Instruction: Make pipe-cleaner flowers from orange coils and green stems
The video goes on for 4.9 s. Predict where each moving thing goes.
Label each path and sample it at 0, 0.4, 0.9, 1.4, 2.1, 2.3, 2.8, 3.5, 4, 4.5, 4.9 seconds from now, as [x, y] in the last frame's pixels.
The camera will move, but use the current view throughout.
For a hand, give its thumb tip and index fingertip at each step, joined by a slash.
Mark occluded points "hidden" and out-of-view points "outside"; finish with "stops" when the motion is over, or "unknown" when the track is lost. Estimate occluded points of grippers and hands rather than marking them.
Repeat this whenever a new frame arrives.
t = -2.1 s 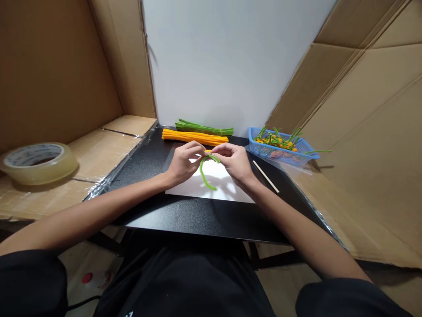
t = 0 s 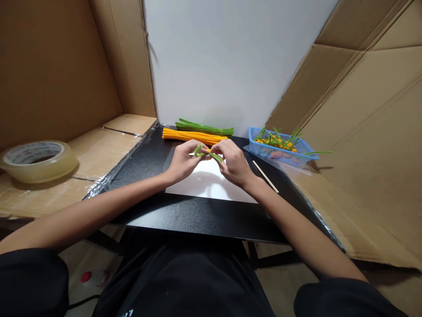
right hand: [214, 153]/[211, 156] [214, 154]/[210, 158] [206, 155]/[215, 164] [210, 155]/[210, 159] [209, 154]/[211, 158] [211, 155]/[211, 159] [211, 151]/[214, 151] [208, 156]/[209, 151] [212, 153]/[215, 151] [209, 154]/[209, 154] [206, 159]/[205, 153]

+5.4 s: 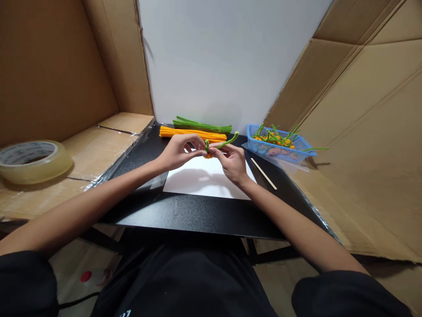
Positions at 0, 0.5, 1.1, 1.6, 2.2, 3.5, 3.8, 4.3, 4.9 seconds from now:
left hand: [209, 155]/[203, 151] [212, 153]/[206, 150] [214, 153]/[208, 154] [209, 149]/[205, 152] [204, 150]/[204, 151] [212, 157]/[211, 156] [214, 155]/[208, 152] [210, 152]/[203, 143] [207, 149]/[204, 138]
right hand: [209, 148]/[206, 149] [212, 148]/[210, 147] [211, 150]/[209, 152] [210, 146]/[208, 151] [210, 144]/[210, 150] [211, 145]/[216, 139] [214, 148]/[203, 137] [213, 148]/[202, 145] [214, 148]/[203, 145]

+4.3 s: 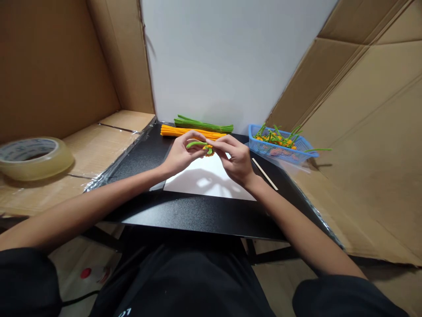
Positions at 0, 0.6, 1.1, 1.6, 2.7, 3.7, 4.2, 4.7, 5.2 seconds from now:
green pipe-cleaner stem with orange coil: [208, 148] [207, 148] [207, 148] [207, 149] [207, 154] [207, 156] [208, 154] stops
left hand: [212, 152]/[204, 142] [208, 148]/[205, 138] [207, 147]/[206, 144] [207, 143]/[208, 143] [209, 158]/[203, 156] [204, 160]/[204, 160] [210, 158]/[206, 153] stops
right hand: [214, 148]/[204, 144] [215, 147]/[204, 144] [217, 148]/[203, 146] [216, 147]/[208, 149] [212, 153]/[207, 151] [211, 153]/[210, 154] [211, 156]/[208, 155] [212, 156]/[208, 155] [216, 154]/[211, 155]

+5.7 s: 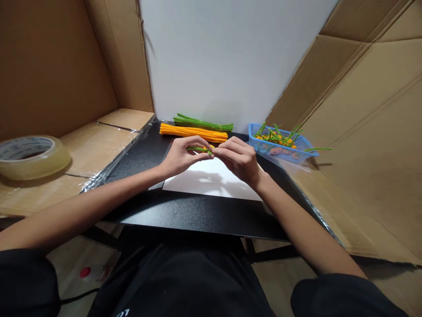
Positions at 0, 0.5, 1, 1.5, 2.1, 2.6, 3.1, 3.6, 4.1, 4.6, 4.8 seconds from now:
left hand: [215, 156]/[210, 151] [214, 151]/[208, 149] [213, 152]/[208, 148] [215, 150]/[207, 148] [212, 154]/[213, 142] [213, 148]/[211, 146] [212, 149]/[210, 143] [213, 152]/[211, 146] [213, 149]/[208, 145] [215, 150]/[210, 147] [212, 146]/[205, 144]
right hand: [214, 154]/[209, 155] [216, 152]/[209, 150] [216, 153]/[208, 151] [214, 148]/[211, 149] [216, 150]/[210, 153] [215, 156]/[208, 159] [210, 148]/[212, 154] [204, 147]/[216, 159] [209, 148]/[211, 151] stops

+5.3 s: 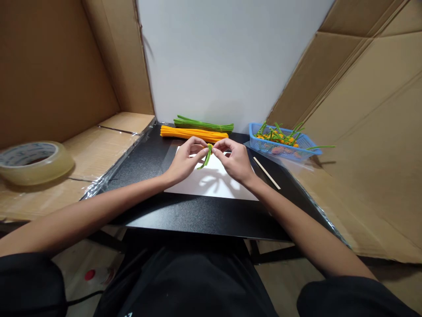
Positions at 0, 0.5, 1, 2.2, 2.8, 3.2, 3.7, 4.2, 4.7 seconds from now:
right hand: [212, 149]/[213, 151] [212, 153]/[209, 158] [210, 149]/[212, 152] [213, 152]/[208, 150] [211, 153]/[212, 152] [212, 154]/[209, 154] [212, 155]/[205, 156] [211, 158]/[204, 159] [210, 155]/[207, 155]

